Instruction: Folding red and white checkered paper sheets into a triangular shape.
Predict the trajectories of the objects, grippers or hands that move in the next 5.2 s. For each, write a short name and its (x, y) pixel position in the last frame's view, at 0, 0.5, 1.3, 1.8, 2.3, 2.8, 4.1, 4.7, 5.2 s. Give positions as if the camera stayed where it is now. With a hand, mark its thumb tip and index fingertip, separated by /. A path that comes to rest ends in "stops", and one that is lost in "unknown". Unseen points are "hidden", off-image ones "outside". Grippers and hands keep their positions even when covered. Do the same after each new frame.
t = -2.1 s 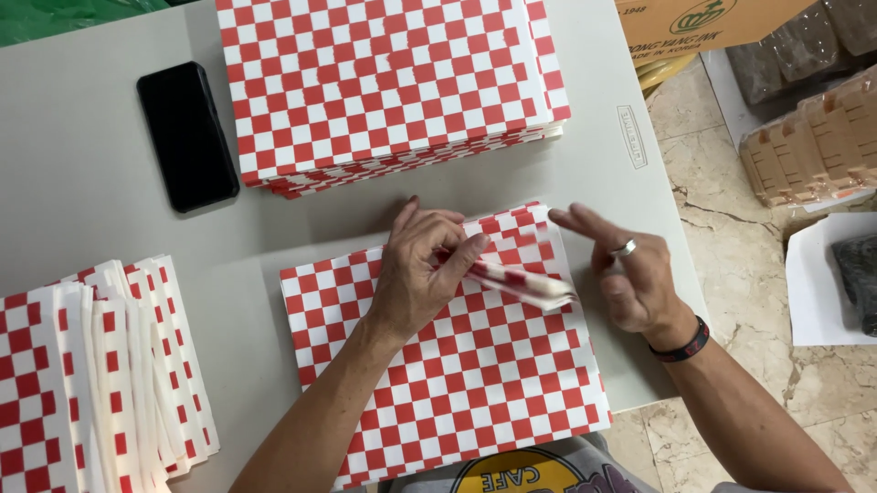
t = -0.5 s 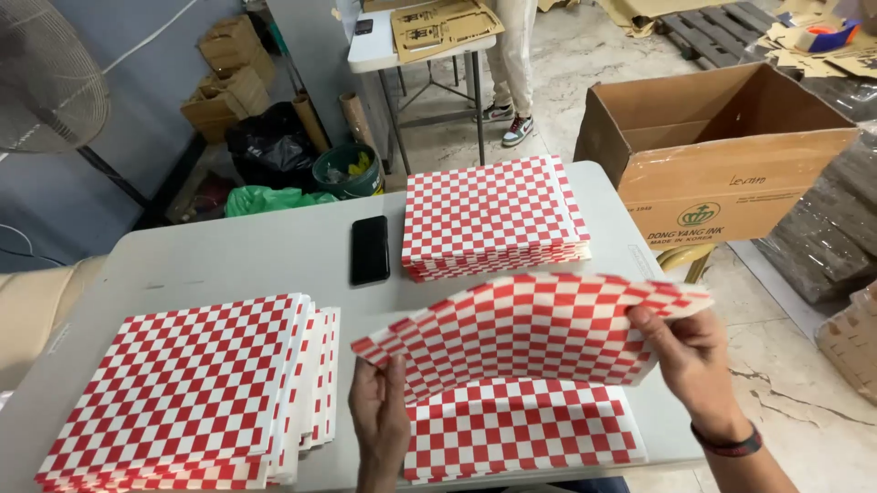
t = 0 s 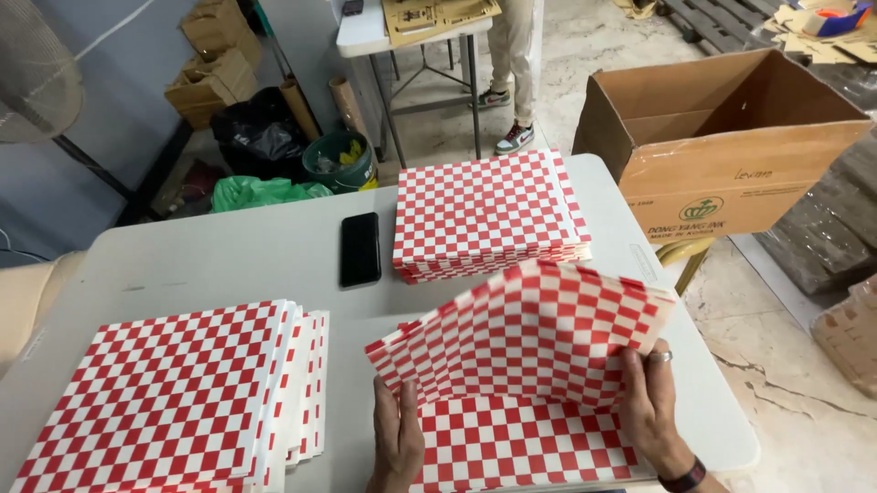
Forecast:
bundle of red and white checkered paper sheets: (521, 340) (493, 177) (493, 206) stops
left hand: (425, 400)/(413, 382) (414, 180)/(408, 173) (421, 209)/(403, 208) (398, 212)/(402, 213) (416, 204)/(407, 201) (402, 213)/(404, 198) (546, 322)/(533, 299) (533, 308)/(525, 333) (539, 316)/(530, 322)
right hand: (634, 356)/(628, 349) (566, 159)/(571, 161) (558, 191)/(577, 190) (567, 183)/(571, 191) (570, 183)/(572, 188) (618, 205)/(625, 233) (587, 319)/(575, 289) (605, 315)/(586, 284) (607, 325)/(585, 291)

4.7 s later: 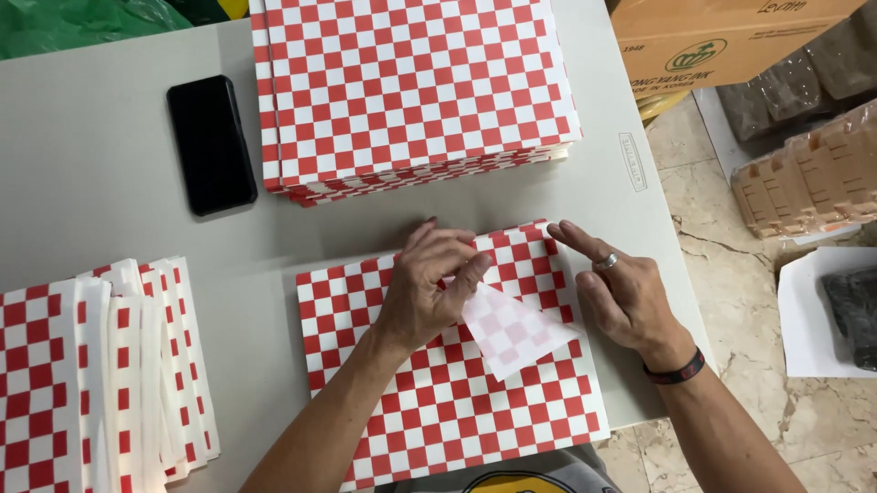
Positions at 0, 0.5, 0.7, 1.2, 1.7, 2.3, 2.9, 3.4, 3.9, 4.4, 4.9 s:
bundle of red and white checkered paper sheets: (449, 356) (446, 352) (445, 351) (450, 335) (446, 332) (453, 341) (461, 361) (460, 360) (452, 365) (455, 360) (448, 359)
left hand: (489, 264)/(475, 291) (497, 272)/(482, 274) (485, 263)/(472, 239) (150, 106)/(120, 73) (188, 105)/(178, 73) outside (492, 336)/(495, 301) (493, 282)/(494, 247) (498, 280)/(475, 296) (491, 272)/(491, 260) (497, 275)/(480, 283)
right hand: (590, 273)/(566, 221) (593, 292)/(562, 229) (606, 351)/(582, 215) (555, 297)/(546, 293) (550, 300)/(549, 293) (558, 297)/(557, 281) (562, 291)/(552, 277) (566, 293)/(554, 268) (584, 294)/(540, 248) (628, 281)/(590, 219) (590, 301)/(549, 243)

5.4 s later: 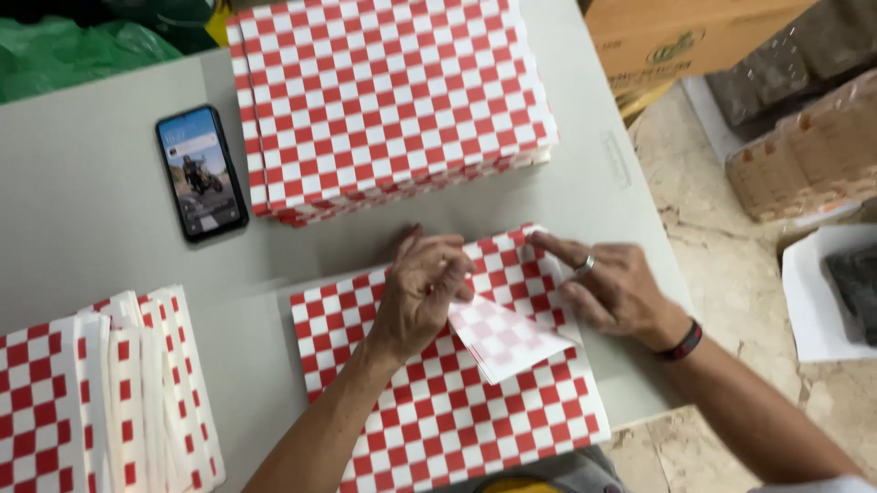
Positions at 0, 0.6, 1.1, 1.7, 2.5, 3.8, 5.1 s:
left hand: (464, 267)/(469, 298) (484, 278)/(474, 263) (486, 270)/(464, 293) (468, 265)/(461, 299) (482, 278)/(462, 296) (487, 272)/(468, 283) (483, 270)/(460, 296)
right hand: (569, 288)/(539, 235) (583, 289)/(544, 235) (572, 292)/(540, 243) (586, 282)/(548, 231) (586, 284)/(551, 228) (576, 292)/(540, 240) (585, 278)/(551, 234)

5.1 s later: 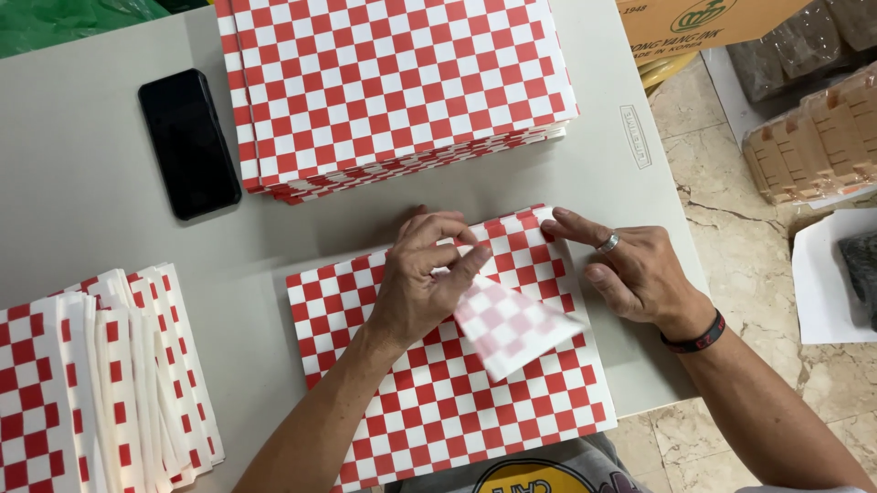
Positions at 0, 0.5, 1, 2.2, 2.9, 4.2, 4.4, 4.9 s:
left hand: (490, 255)/(464, 281) (490, 262)/(470, 244) (493, 258)/(466, 277) (492, 254)/(460, 285) (493, 260)/(465, 282) (492, 257)/(471, 270) (493, 261)/(475, 227) (496, 256)/(470, 275)
right hand: (598, 265)/(563, 217) (602, 268)/(566, 208) (583, 281)/(548, 228) (600, 266)/(563, 212) (607, 269)/(567, 210) (589, 282)/(551, 227) (611, 279)/(567, 212) (595, 280)/(556, 223)

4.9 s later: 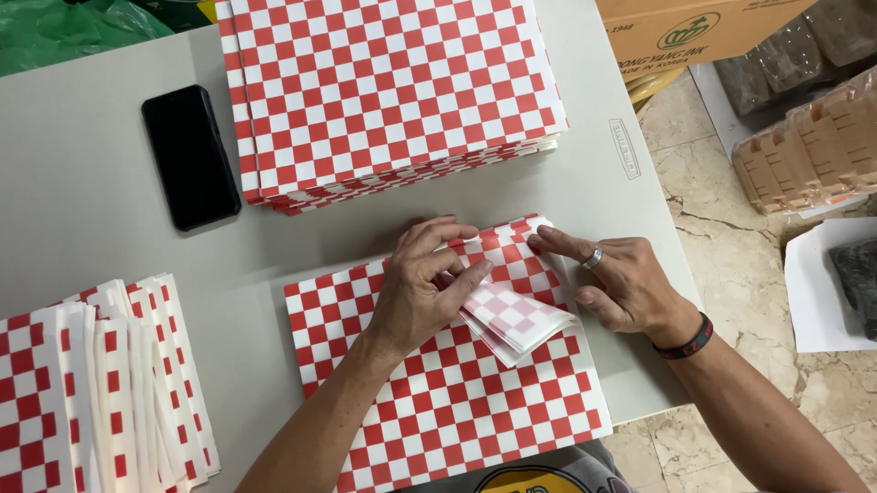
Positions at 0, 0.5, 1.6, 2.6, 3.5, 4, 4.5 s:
left hand: (490, 266)/(465, 285) (481, 258)/(463, 287) (487, 264)/(462, 287) (486, 273)/(472, 264) (488, 275)/(468, 277) (489, 266)/(460, 289) (488, 273)/(473, 254)
right hand: (586, 288)/(548, 233) (616, 268)/(561, 220) (586, 282)/(549, 227) (591, 284)/(555, 223) (578, 287)/(546, 232) (589, 274)/(557, 225) (586, 284)/(551, 225)

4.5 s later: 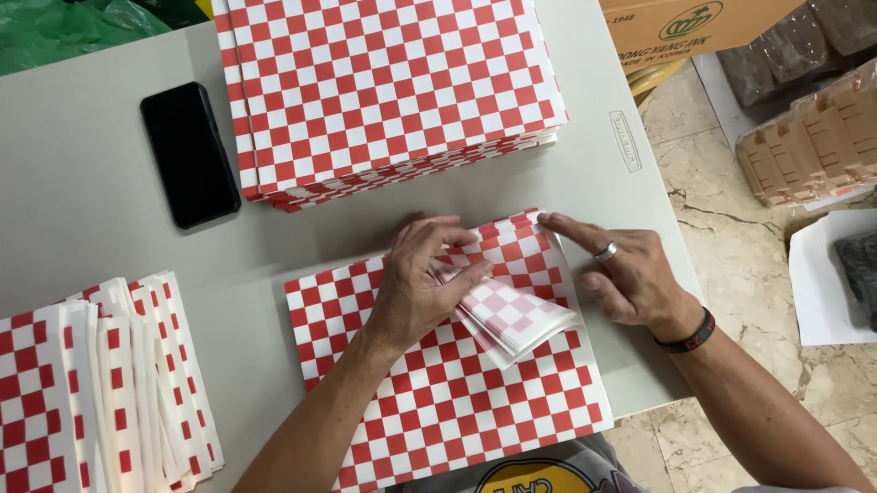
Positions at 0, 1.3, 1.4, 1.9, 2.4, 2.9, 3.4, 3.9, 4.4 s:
left hand: (488, 268)/(472, 249) (488, 260)/(460, 283) (488, 259)/(462, 281) (489, 266)/(470, 250) (489, 264)/(464, 280) (488, 262)/(460, 286) (487, 265)/(472, 263) (481, 256)/(463, 280) (478, 253)/(467, 259)

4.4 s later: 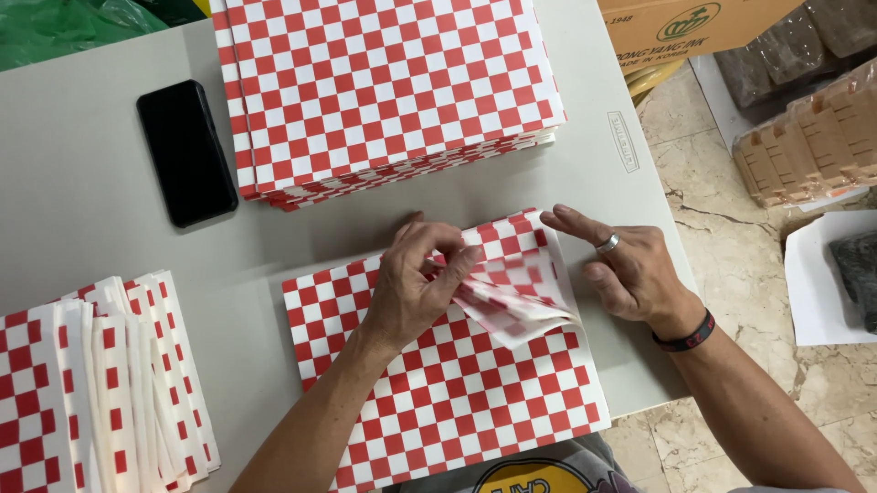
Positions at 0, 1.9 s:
left hand: (478, 251)/(467, 257) (489, 260)/(466, 275)

